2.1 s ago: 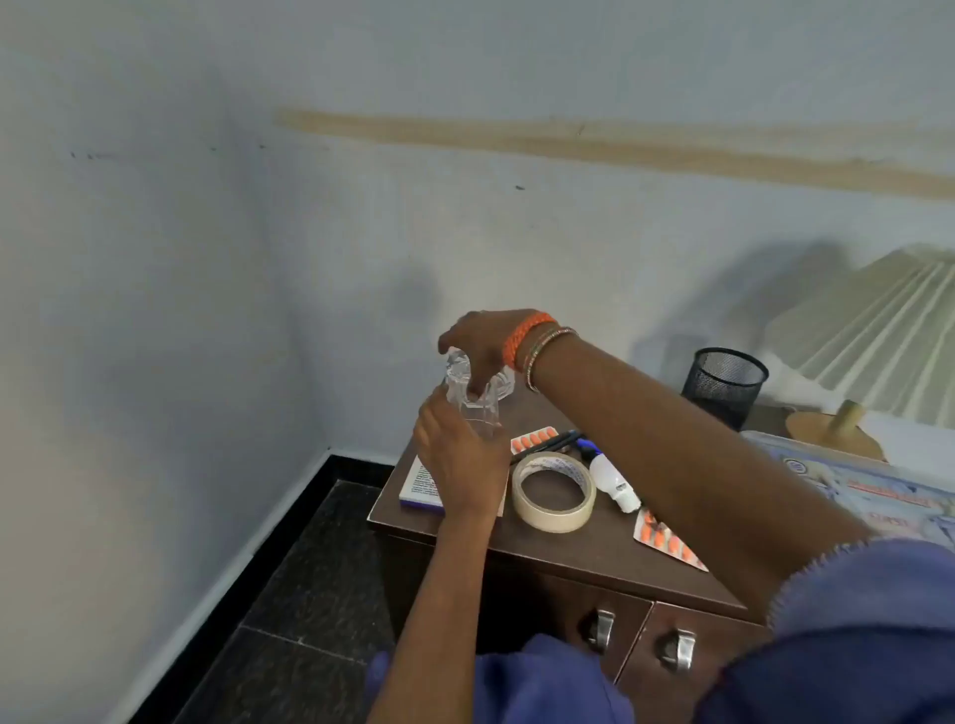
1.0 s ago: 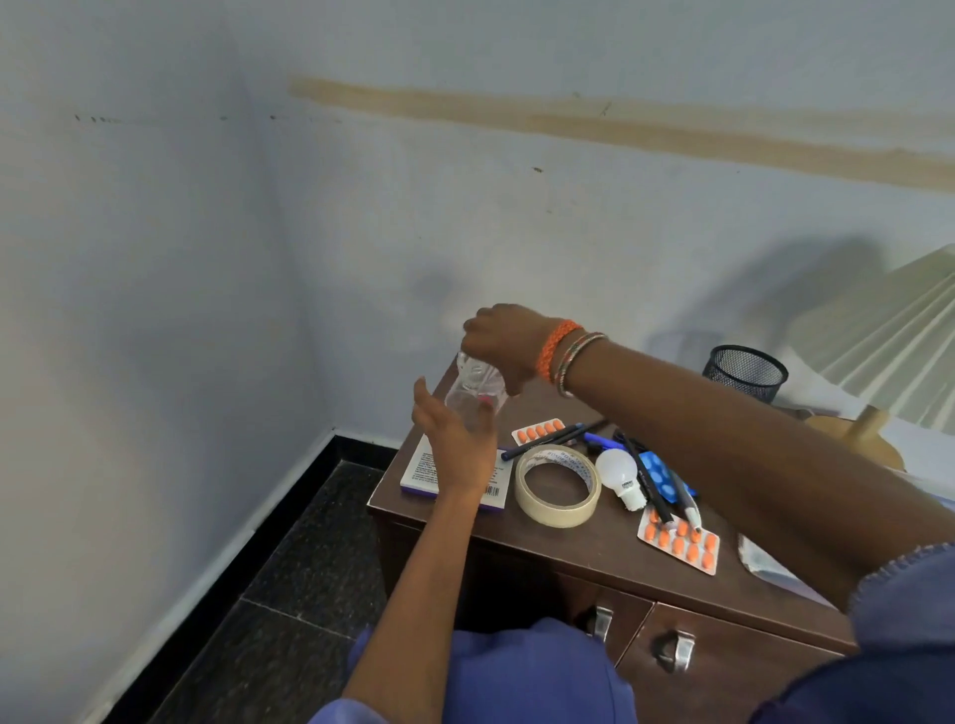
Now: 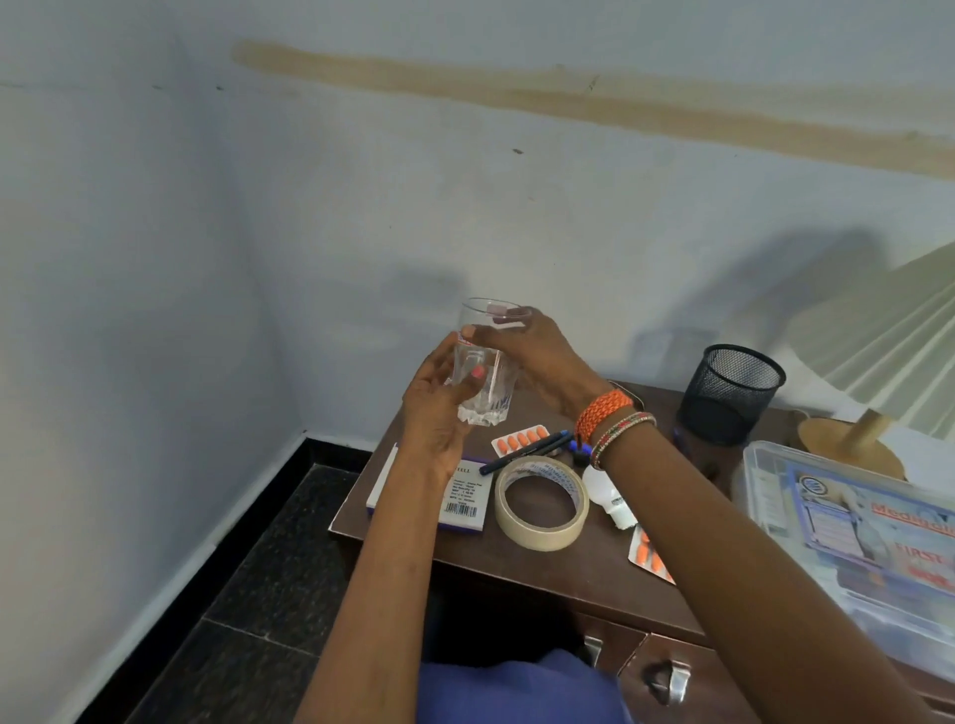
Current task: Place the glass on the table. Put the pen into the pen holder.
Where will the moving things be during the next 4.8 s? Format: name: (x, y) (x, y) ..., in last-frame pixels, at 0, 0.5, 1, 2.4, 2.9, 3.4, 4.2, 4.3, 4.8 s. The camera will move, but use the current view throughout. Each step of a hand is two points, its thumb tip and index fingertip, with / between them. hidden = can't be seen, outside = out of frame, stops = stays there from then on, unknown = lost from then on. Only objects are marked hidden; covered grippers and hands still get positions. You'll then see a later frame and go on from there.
clear drinking glass: (488, 358) (491, 311) (470, 335) stops
black mesh pen holder: (730, 394) (730, 394) (730, 394) (751, 372) (714, 381) (697, 341) (539, 342) (532, 351) (536, 360)
left hand: (486, 372)/(467, 339) (444, 376)/(435, 355) (450, 376)/(435, 360) (544, 416)/(553, 376) (560, 417)/(570, 381) (547, 414)/(561, 377) (504, 392)/(511, 365) (505, 392)/(513, 367) (515, 391)/(525, 376)
right hand: (468, 335)/(481, 323) (468, 292)/(501, 269) (450, 322)/(485, 293) (708, 390)/(719, 368) (715, 401)/(723, 386) (684, 373)/(694, 373) (539, 339)/(549, 327) (535, 346)/(546, 331) (546, 360)/(559, 344)

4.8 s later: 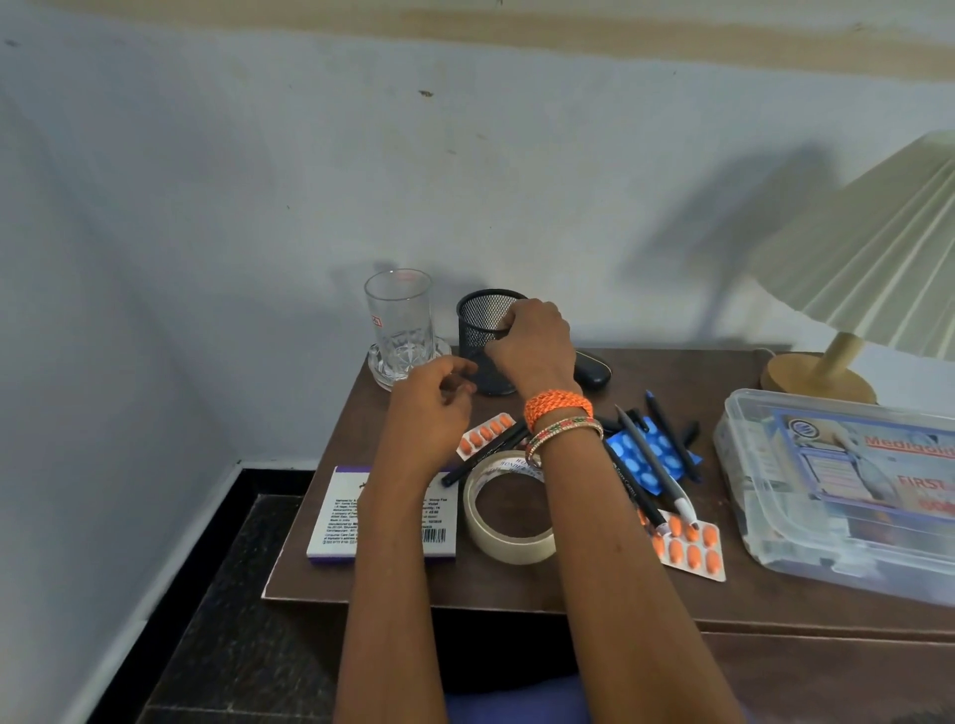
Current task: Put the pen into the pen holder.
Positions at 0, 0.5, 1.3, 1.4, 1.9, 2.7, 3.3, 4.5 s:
black mesh pen holder: (486, 340) (543, 364) stops
black marker pen with white lettering: (497, 445) (497, 445) (497, 445) (497, 445) (617, 397) (623, 379) (630, 365) (505, 389)
left hand: (467, 380)/(476, 361) (485, 387)/(495, 370) (562, 378)/(587, 369) (570, 374)/(595, 370) (577, 392)/(590, 384) (564, 372)/(573, 365) (548, 385)/(542, 367) (469, 396)/(462, 386)
right hand: (498, 338)/(509, 317) (569, 293)/(559, 283) (601, 392)/(607, 373) (600, 401)/(609, 378) (597, 395)/(616, 392) (629, 325)/(631, 316) (644, 318)/(639, 301) (566, 430)/(568, 396)

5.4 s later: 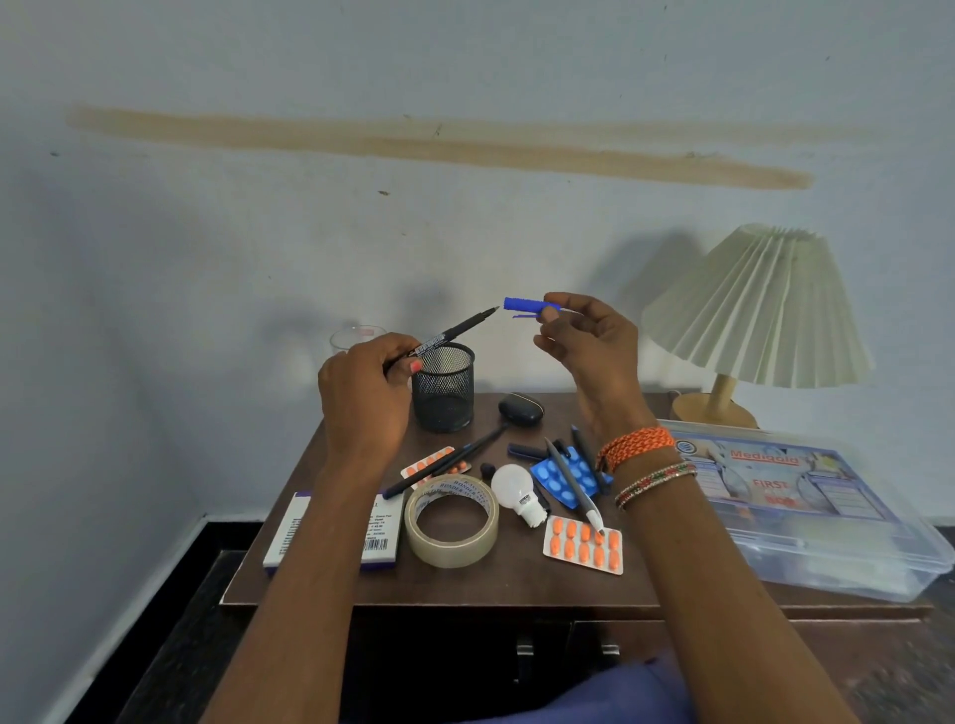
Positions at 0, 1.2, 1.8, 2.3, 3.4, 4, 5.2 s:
black marker pen with white lettering: (445, 336) (452, 336) (453, 338) (460, 335) (444, 363) (437, 358) (443, 370)
blue pen cap: (527, 306) (531, 303) (521, 310) (507, 310) (479, 341) (442, 323) (441, 339)
left hand: (412, 354)/(416, 342) (417, 352)/(419, 339) (421, 349)/(421, 336) (432, 342)/(437, 327) (425, 376)/(424, 357) (379, 383)/(374, 359) (432, 428)/(450, 427)
right hand: (546, 316)/(545, 303) (561, 296)/(560, 289) (554, 304)/(550, 298) (541, 297)/(533, 296) (476, 337)/(500, 321) (447, 314)/(445, 307) (486, 452)/(479, 428)

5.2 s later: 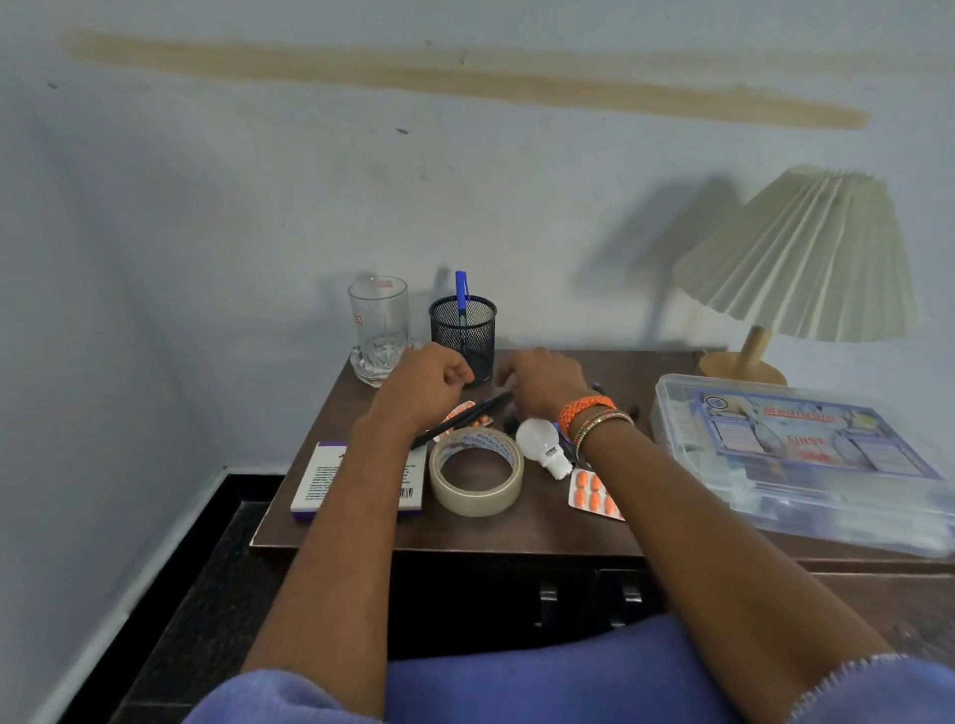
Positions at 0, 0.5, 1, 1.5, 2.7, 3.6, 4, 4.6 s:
slim black pen: (480, 409) (496, 383) (512, 349) (523, 357) (540, 375) (529, 343) (523, 321) (531, 320)
black pen cap: hidden hidden (632, 416) (632, 416) (632, 416) (590, 312) (577, 292) (583, 298)
left hand: (454, 380)/(472, 380) (461, 376)/(473, 363) (467, 373)/(479, 382) (483, 375)/(489, 380) (502, 386)/(503, 392) (485, 357)/(491, 350) (473, 342)/(482, 334) (481, 342)/(485, 329)
right hand: (508, 406)/(500, 383) (531, 376)/(519, 375) (570, 306)/(565, 296) (576, 392)/(584, 378) (639, 363)/(643, 350) (593, 304)/(587, 309) (595, 293)/(585, 287) (601, 292)/(589, 288)

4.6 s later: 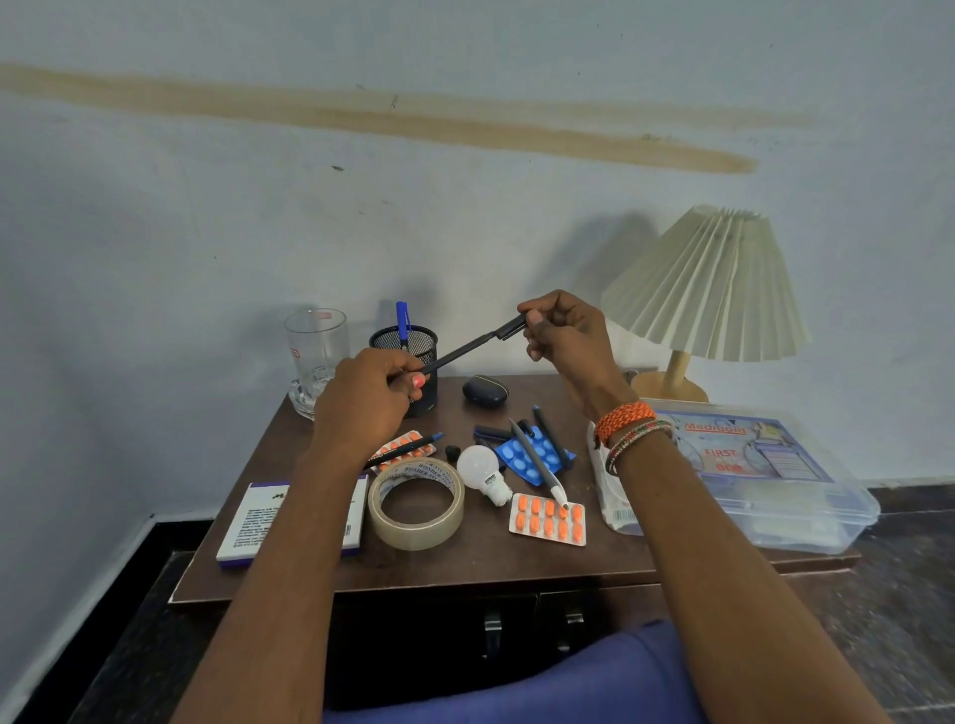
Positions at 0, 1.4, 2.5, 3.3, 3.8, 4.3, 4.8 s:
slim black pen: (463, 349) (461, 342) (401, 328) (408, 347) stops
black pen cap: (512, 327) (498, 317) (416, 285) (416, 316) stops
left hand: (418, 372)/(422, 359) (428, 357)/(442, 359) (337, 352)/(348, 333) (362, 346)/(375, 339) (376, 358)/(386, 348) (384, 399)/(404, 395) (390, 404)/(406, 400)
right hand: (532, 320)/(520, 317) (523, 309)/(510, 304) (418, 305)/(408, 273) (415, 323)/(415, 292) (429, 257)/(418, 264) (444, 433)/(430, 434) (440, 429)/(436, 431)

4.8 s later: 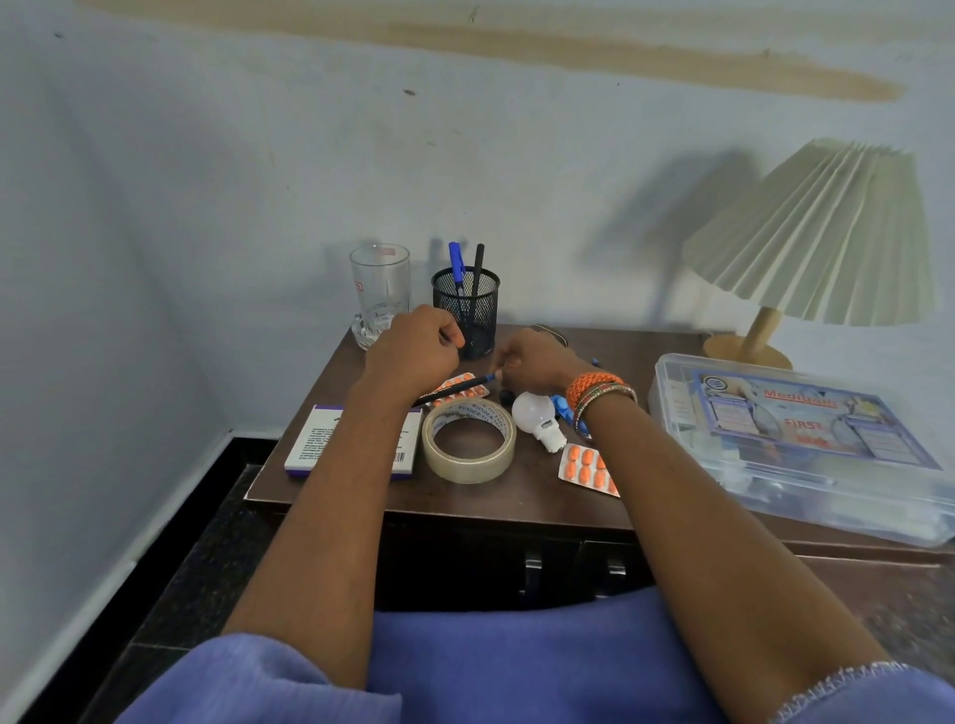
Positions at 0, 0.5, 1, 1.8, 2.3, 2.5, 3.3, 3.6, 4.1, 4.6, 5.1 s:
dark pen with blue tip: (454, 390) (473, 339) (498, 316) (486, 269) (503, 268) (503, 275) (502, 288) (493, 292) (475, 302) (522, 239) (489, 291)
dark navy pen cap with clip: (547, 383) (547, 383) (547, 383) (554, 233) (538, 237) (529, 247) (519, 263) (514, 273) (500, 287) (563, 219) (497, 255)
left hand: (449, 342)/(465, 340) (469, 357)/(467, 328) (487, 316)/(486, 317) (469, 274)/(478, 276) (478, 280)/(489, 281) (483, 283)/(495, 284) (490, 288)/(501, 297) (478, 290)/(485, 300) (480, 296)/(475, 279) (409, 300)/(408, 304) (402, 296)/(403, 298)
right hand: (495, 374)/(491, 376) (500, 324)/(498, 327) (543, 336)/(549, 336) (568, 219)/(571, 210) (560, 224)/(557, 218) (552, 228)/(546, 224) (548, 290)/(523, 250) (541, 292)/(516, 262) (514, 272)/(522, 262) (569, 219)/(579, 209) (509, 239)/(503, 232)

